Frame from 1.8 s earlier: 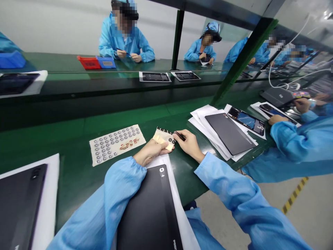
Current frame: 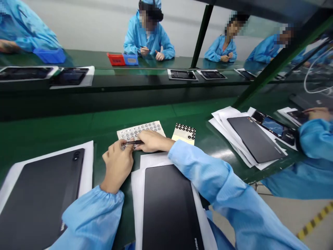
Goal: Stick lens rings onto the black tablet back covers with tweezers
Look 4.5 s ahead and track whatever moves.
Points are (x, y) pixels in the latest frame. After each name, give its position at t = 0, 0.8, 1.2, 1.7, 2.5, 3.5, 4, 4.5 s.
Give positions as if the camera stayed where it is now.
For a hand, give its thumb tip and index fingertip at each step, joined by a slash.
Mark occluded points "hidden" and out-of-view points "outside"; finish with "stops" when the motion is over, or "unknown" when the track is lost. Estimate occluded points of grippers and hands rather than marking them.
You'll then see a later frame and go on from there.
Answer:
black tweezers: (135, 142) (190, 179) (192, 177) (200, 167) (190, 154) (188, 152) (201, 151) (190, 172)
black tablet back cover: (171, 210) (171, 210) (171, 210) (171, 210) (171, 210) (168, 196) (146, 189) (95, 175)
white protective sheet: (172, 203) (172, 203) (172, 203) (172, 203) (172, 203) (169, 193) (144, 188) (89, 178)
left hand: (132, 148)/(134, 144) (167, 161)/(164, 160) (168, 161)/(167, 162) (167, 160)/(167, 161) (169, 157)/(167, 160) (163, 150)/(160, 150) unknown
right hand: (136, 148)/(141, 144) (189, 173)/(182, 166) (191, 172)/(184, 167) (192, 161)/(186, 155) (180, 161)/(179, 160) (182, 161)/(181, 157) (195, 153)/(193, 158) (191, 175)/(189, 172)

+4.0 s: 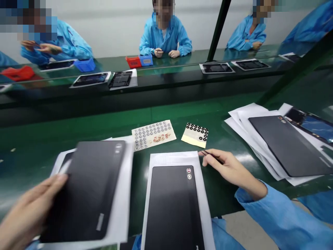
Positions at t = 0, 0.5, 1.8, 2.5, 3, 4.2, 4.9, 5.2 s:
black tweezers: (211, 156) (198, 177) (195, 170) (208, 156) (199, 151) (199, 186) (146, 140) (141, 138)
black tablet back cover: (150, 190) (98, 175) stops
white protective sheet: (150, 188) (97, 176) stops
right hand: (204, 158)/(202, 162) (200, 180)/(197, 177) (200, 174)/(198, 170) (209, 156)/(206, 153) (205, 149)/(203, 148) (194, 184)/(190, 176) (151, 144)/(152, 145) (145, 145)/(147, 140)

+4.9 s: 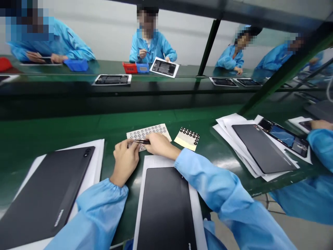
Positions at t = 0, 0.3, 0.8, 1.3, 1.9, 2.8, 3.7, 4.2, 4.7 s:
black tweezers: (142, 142) (137, 140) (186, 173) (189, 183) (187, 183) (191, 191) (193, 172) (261, 176) (270, 169)
black tablet back cover: (166, 210) (166, 210) (166, 210) (166, 210) (166, 210) (166, 210) (171, 195) hidden hidden
black tablet back cover: (261, 147) (261, 147) (261, 147) (261, 147) (261, 147) (261, 147) (261, 147) (261, 147) (261, 137)
white protective sheet: (168, 203) (168, 203) (168, 203) (168, 203) (168, 203) (168, 203) (168, 183) hidden hidden
left hand: (138, 146)/(140, 143) (138, 149)/(141, 145) (153, 158)/(155, 149) (166, 169)/(169, 160) (166, 170)/(169, 161) (164, 165)/(162, 158) unknown
right hand: (147, 146)/(147, 147) (140, 146)/(142, 142) (190, 167)/(181, 164) (187, 178)/(182, 171) (185, 178)/(182, 169) (186, 181)/(182, 175) (185, 178)/(186, 174) (254, 167)/(257, 162) (272, 165)/(271, 156)

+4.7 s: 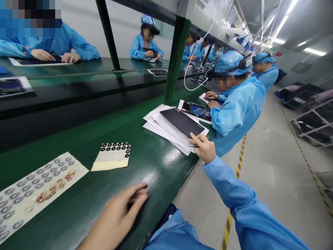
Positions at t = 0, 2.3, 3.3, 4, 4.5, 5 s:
black tweezers: (194, 145) (122, 212) (120, 205) (118, 203) (134, 183) (129, 169)
black tablet back cover: (182, 122) outside stops
white protective sheet: (178, 125) outside stops
left hand: (146, 196)/(147, 186) outside (104, 212)/(111, 208) (107, 213)/(114, 206) (75, 206)/(79, 203) (7, 222)/(28, 212)
right hand: (194, 142)/(191, 134) (128, 211)/(127, 205) (119, 209)/(126, 201) (126, 204)/(122, 201) (128, 184)/(126, 176) (131, 168)/(131, 168)

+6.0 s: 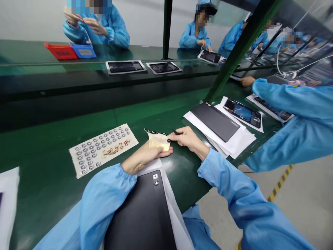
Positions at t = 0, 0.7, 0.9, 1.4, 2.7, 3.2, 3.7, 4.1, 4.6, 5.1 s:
black tweezers: (177, 133) (167, 198) (162, 205) (150, 198) (161, 192) (165, 191) (165, 167) (160, 159) (158, 160) (162, 154)
white protective sheet: (146, 207) (146, 207) (146, 207) (146, 207) (146, 207) (146, 207) (146, 207) (146, 207) (146, 207) (139, 214)
left hand: (166, 149)/(170, 141) (131, 191)/(130, 185) (128, 193)/(128, 189) (108, 179)/(109, 173) (129, 178)/(129, 179) (128, 180)/(129, 180) (122, 178)/(124, 180) (124, 175)/(125, 175) (122, 176)/(124, 175) (119, 169)/(118, 166)
right hand: (168, 132)/(171, 137) (162, 191)/(156, 184) (161, 193)/(154, 186) (149, 189)/(147, 192) (165, 183)/(155, 179) (167, 181)/(156, 179) (153, 175)/(157, 176) (147, 171)/(155, 173) (147, 175)/(153, 172) (151, 166)/(156, 163)

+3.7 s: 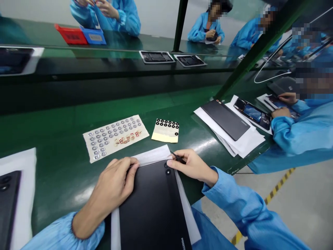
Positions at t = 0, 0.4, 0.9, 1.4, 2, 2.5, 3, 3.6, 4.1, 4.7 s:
black tweezers: (178, 158) (174, 151) (172, 151) (176, 145) (186, 151) (215, 142) (177, 145) (175, 145) (178, 150) (182, 152)
black tablet back cover: (153, 207) (155, 204) (155, 202) (157, 198) (158, 204) (183, 198) (146, 208) (146, 204) (146, 204) (132, 221)
white protective sheet: (153, 199) (153, 199) (153, 199) (150, 201) (146, 207) (133, 216) (146, 205) (148, 197) (148, 198) (121, 229)
left hand: (136, 166)/(137, 167) (137, 163)/(138, 163) (135, 163)/(136, 163) (133, 157)/(131, 154) (125, 179)/(136, 173) (122, 182)/(132, 171) (123, 182)/(128, 168) (125, 181)/(127, 169) (127, 181)/(126, 166) (101, 193)/(109, 177)
right hand: (168, 165)/(170, 167) (162, 160)/(168, 164) (162, 164)/(165, 162) (166, 156)/(168, 154) (173, 152)/(178, 157) (193, 146)/(194, 147) (170, 150)/(169, 142) (168, 148)/(173, 150) (164, 161)/(176, 164) (167, 162)/(165, 153)

